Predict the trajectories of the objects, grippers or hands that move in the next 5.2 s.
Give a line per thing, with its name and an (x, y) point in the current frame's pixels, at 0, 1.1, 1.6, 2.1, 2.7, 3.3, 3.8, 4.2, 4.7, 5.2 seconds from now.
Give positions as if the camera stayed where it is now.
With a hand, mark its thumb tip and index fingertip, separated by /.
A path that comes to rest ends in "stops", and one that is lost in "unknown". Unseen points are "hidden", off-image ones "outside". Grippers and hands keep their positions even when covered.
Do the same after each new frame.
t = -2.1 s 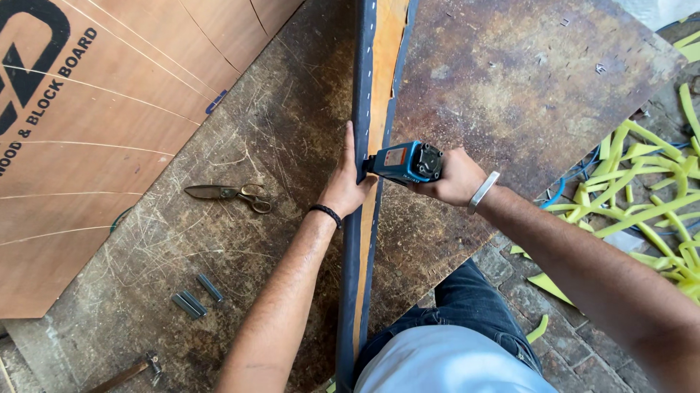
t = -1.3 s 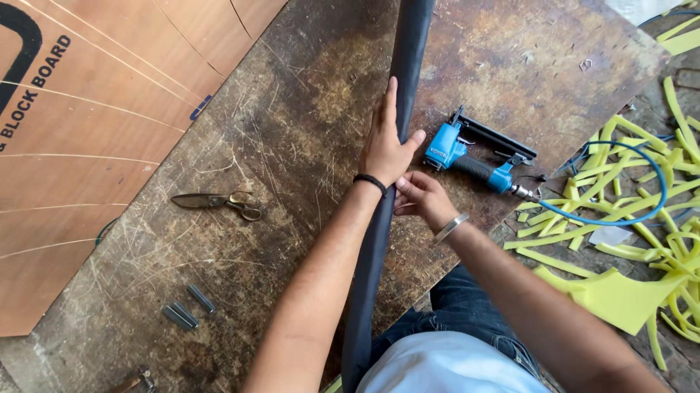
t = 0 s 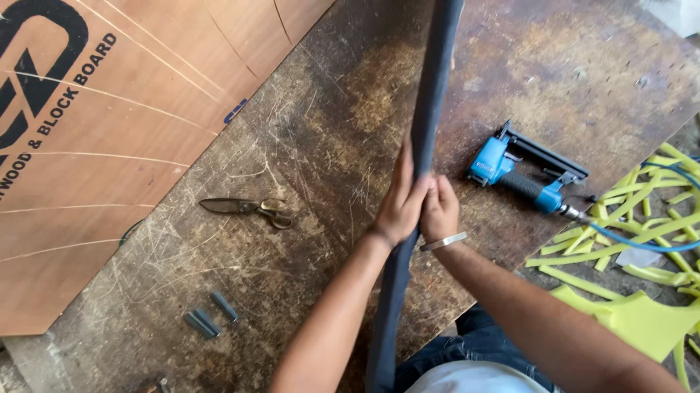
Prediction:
blue pneumatic staple gun: (522, 172) (428, 168) (422, 203) (486, 173) (498, 183) (498, 183) (498, 183) (472, 187) (423, 192) (453, 196)
long wooden panel covered in dark grey fabric: (421, 153) (387, 174) (386, 174) (395, 173) (437, 174) (443, 155) (408, 164) (405, 168) (403, 173) (405, 175)
left hand: (424, 173)/(409, 132) (385, 209)/(363, 168) (385, 213)/(359, 165) (406, 191)/(385, 139) (410, 230)/(408, 196) (455, 213)/(444, 167) (398, 217)/(379, 178) (398, 215)/(380, 178) (402, 219)/(378, 176) (403, 223)/(379, 176)
right hand: (427, 183)/(419, 190) (424, 191)/(437, 173) (429, 219)/(451, 214) (471, 198)/(476, 165) (453, 197)/(439, 205) (448, 202)/(437, 211) (450, 209)/(464, 190) (479, 214)/(490, 190) (421, 208)/(441, 191) (461, 219)/(474, 203)

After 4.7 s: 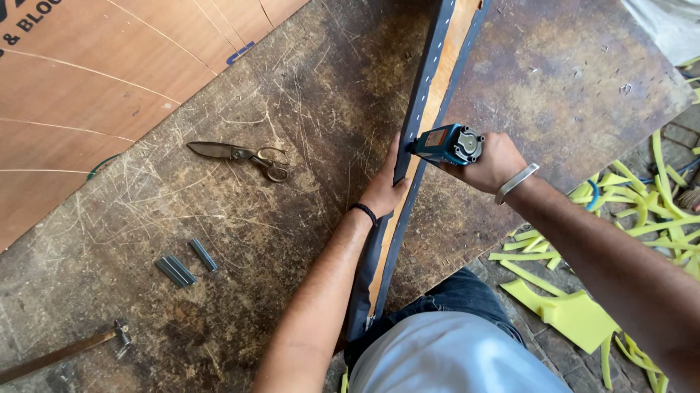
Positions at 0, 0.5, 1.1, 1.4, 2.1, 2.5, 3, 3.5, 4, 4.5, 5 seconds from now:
blue pneumatic staple gun: (448, 145) (465, 161) (520, 159) (520, 159) (520, 159) (520, 159) (520, 148) (496, 167) (482, 208) (470, 235) (521, 170)
long wooden panel covered in dark grey fabric: (421, 131) (423, 133) (479, 137) (477, 135) (471, 122) (473, 120) (469, 133) (466, 127) (463, 136) (453, 146) (458, 141)
left hand: (410, 178)/(396, 130) (410, 182)/(400, 128) (470, 178)/(458, 141) (438, 197)/(441, 178) (455, 206)/(445, 168) (443, 208)/(436, 163) (448, 201)/(437, 157) (448, 202)/(435, 159) (446, 220)/(425, 167) (423, 230)/(412, 202) (430, 254)/(407, 232)
right hand: (439, 164)/(458, 152) (468, 185)/(480, 172) (463, 200)/(450, 215) (468, 207)/(450, 205) (460, 202)/(448, 210) (452, 194)/(446, 209) (521, 176)/(526, 148) (509, 193)/(521, 187) (493, 222)/(502, 212) (487, 245)/(496, 235) (531, 180)/(538, 145)

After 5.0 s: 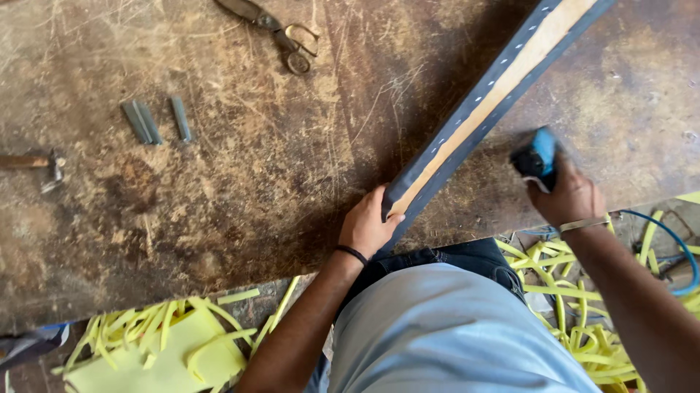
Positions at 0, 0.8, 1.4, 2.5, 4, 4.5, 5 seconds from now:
blue pneumatic staple gun: (537, 158) (564, 147) (564, 147) (547, 195) (457, 220) (431, 229) (411, 241)
long wooden panel covered in dark grey fabric: (487, 107) (516, 87) (522, 104) (510, 109) (505, 104) (481, 112) (465, 135)
left hand: (403, 213)/(390, 183) (387, 197)/(386, 185) (405, 201)/(441, 214) (433, 194)/(445, 141) (402, 229)/(409, 182) (382, 242)/(399, 196) (367, 238)/(382, 214)
right hand: (530, 183)/(554, 152) (407, 174)/(408, 167) (420, 201)/(416, 196) (543, 230)/(547, 198) (452, 250)/(465, 235) (440, 264)/(457, 256) (416, 272)/(427, 254)

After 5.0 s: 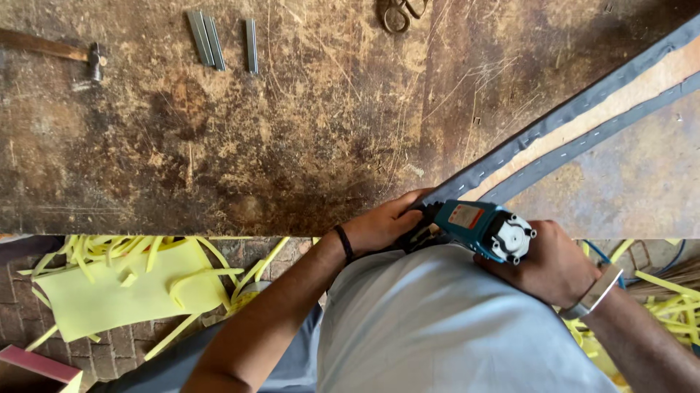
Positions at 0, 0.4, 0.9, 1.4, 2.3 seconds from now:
blue pneumatic staple gun: (481, 229) (470, 234) (468, 238) (585, 195) (627, 216)
long wooden panel covered in dark grey fabric: (567, 131) (559, 136) (551, 142) (565, 123) (656, 144)
left hand: (422, 215)/(437, 193) (418, 219)/(432, 195) (403, 194)/(432, 198) (382, 165)/(421, 187) (395, 189)/(435, 121)
right hand: (477, 261)/(487, 245) (469, 267)/(479, 250) (467, 269)/(475, 251) (565, 229)/(586, 221) (592, 169)/(579, 168)

